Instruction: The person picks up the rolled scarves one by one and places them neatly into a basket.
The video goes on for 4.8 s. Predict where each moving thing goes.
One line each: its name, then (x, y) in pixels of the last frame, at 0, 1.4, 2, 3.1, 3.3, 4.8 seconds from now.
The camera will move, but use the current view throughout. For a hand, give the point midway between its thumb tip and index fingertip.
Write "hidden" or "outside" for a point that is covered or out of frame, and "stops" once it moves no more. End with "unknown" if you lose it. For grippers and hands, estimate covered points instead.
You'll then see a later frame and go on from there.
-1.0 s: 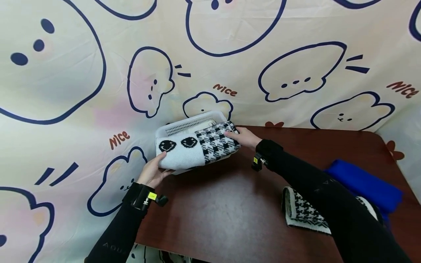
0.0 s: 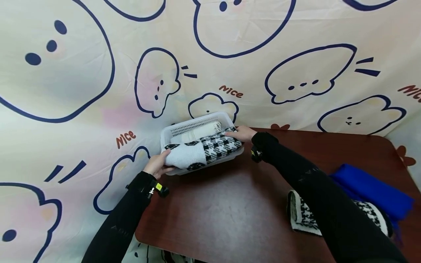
left hand: (174, 153) (179, 154) (174, 148) (189, 161) stops
right hand: (235, 134) (233, 140) (235, 134) (231, 141) (230, 142) (231, 149)

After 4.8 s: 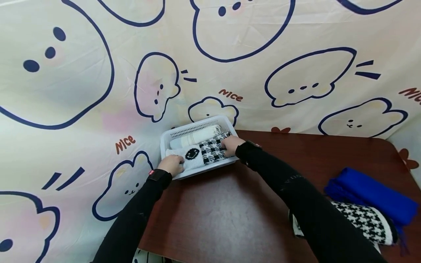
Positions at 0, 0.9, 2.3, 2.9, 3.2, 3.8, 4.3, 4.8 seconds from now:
left hand: (190, 165) (204, 155) (262, 162) (288, 164) (302, 166) (327, 172) (334, 171) (334, 173)
right hand: (232, 152) (244, 149) (329, 168) (363, 179) (383, 184) outside outside outside

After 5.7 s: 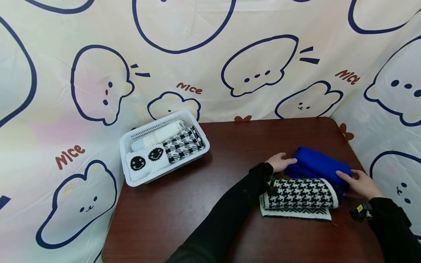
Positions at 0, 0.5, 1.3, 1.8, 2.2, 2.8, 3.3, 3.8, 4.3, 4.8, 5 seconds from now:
blue fringed scarf: (320, 167) (316, 164) (308, 163) (305, 162) (305, 162) (305, 155) (292, 143) (274, 140) (257, 140) (242, 137) (236, 136)
left hand: (298, 156) (301, 157) (297, 155) (290, 152) (290, 154) (290, 145) (277, 136) (259, 133) (244, 134) (230, 132) (224, 131)
right hand: (355, 172) (347, 167) (339, 163) (336, 160) (336, 159) (334, 152) (321, 139) (303, 134) (287, 132) (272, 128) (265, 127)

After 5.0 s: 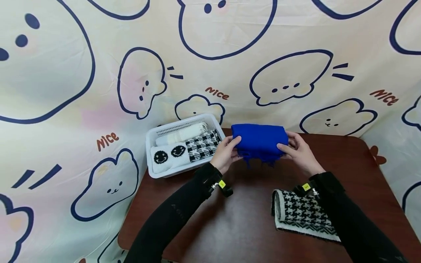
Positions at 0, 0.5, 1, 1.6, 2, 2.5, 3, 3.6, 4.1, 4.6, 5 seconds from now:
blue fringed scarf: (260, 141) (242, 138) (223, 138) (210, 137) (199, 137) (191, 138) (185, 138) (183, 134) (183, 135) (182, 133) (182, 132)
left hand: (246, 136) (229, 135) (210, 136) (196, 136) (186, 137) (178, 139) (173, 139) (170, 137) (170, 136) stops
right hand: (289, 137) (271, 132) (251, 130) (237, 129) (227, 128) (218, 128) (210, 127) (205, 124) (206, 126) (206, 123) (205, 122)

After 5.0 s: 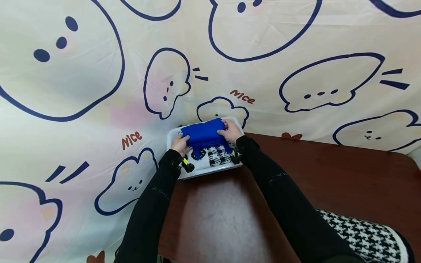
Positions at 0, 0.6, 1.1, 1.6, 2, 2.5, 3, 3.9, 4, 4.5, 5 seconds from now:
left hand: (192, 135) (194, 137) (194, 138) (194, 139) (193, 135) (208, 131) (230, 136) (268, 160) (272, 163) (288, 180) (301, 190)
right hand: (227, 125) (229, 129) (230, 131) (230, 131) (238, 131) (256, 130) (276, 135) (327, 169) (334, 174) (362, 198) (390, 210)

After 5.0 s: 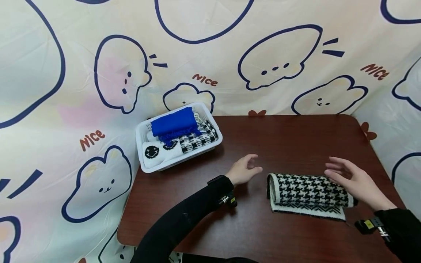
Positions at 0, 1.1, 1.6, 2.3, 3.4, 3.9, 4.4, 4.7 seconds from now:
black and white houndstooth scarf: (310, 194) (310, 194) (312, 194) (311, 193) (306, 191) (298, 188) (290, 183) (286, 179)
left hand: (266, 162) (279, 174) (280, 179) (284, 181) (280, 179) (273, 177) (265, 172) (260, 169)
right hand: (336, 165) (362, 176) (358, 186) (352, 188) (345, 185) unknown

